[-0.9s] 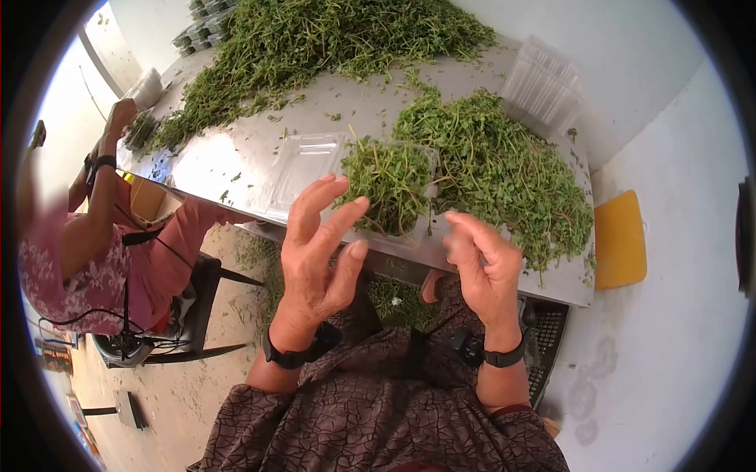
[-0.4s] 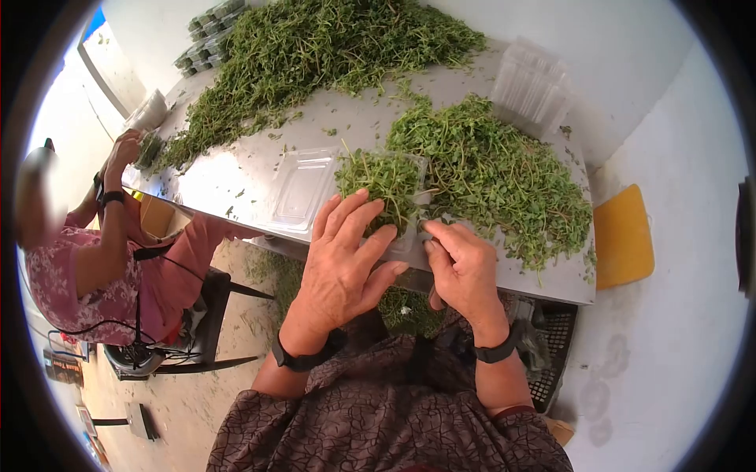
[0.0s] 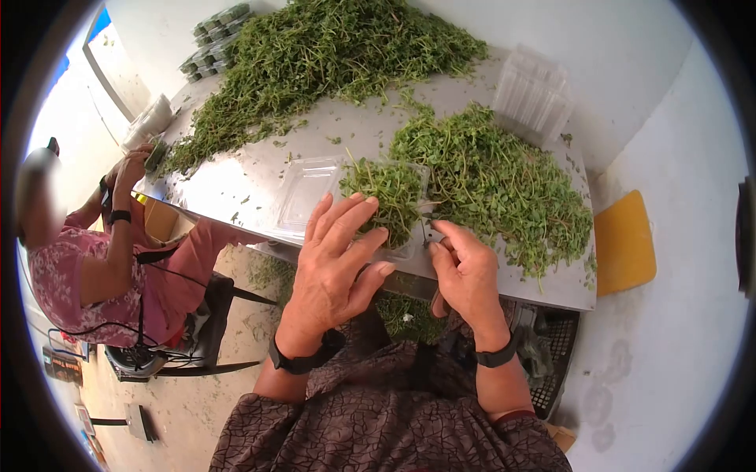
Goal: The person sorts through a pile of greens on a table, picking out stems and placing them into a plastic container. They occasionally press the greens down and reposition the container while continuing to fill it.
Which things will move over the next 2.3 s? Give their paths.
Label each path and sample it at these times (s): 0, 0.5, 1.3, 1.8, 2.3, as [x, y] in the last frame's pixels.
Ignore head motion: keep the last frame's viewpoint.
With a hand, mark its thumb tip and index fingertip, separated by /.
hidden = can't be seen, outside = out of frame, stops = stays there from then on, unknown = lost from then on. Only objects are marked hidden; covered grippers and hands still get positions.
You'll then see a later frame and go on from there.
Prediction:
clear plastic clamshell container filled with greens: [352, 202] [349, 203] [340, 197] stops
left hand: [387, 266]/[382, 234] [399, 256]/[395, 217] [400, 259]/[390, 224] [401, 260]/[391, 223] [399, 264]/[390, 230]
right hand: [432, 248]/[434, 225] [424, 234]/[421, 228] [480, 188]/[481, 166] [397, 208]/[396, 187] [350, 153]/[336, 134]

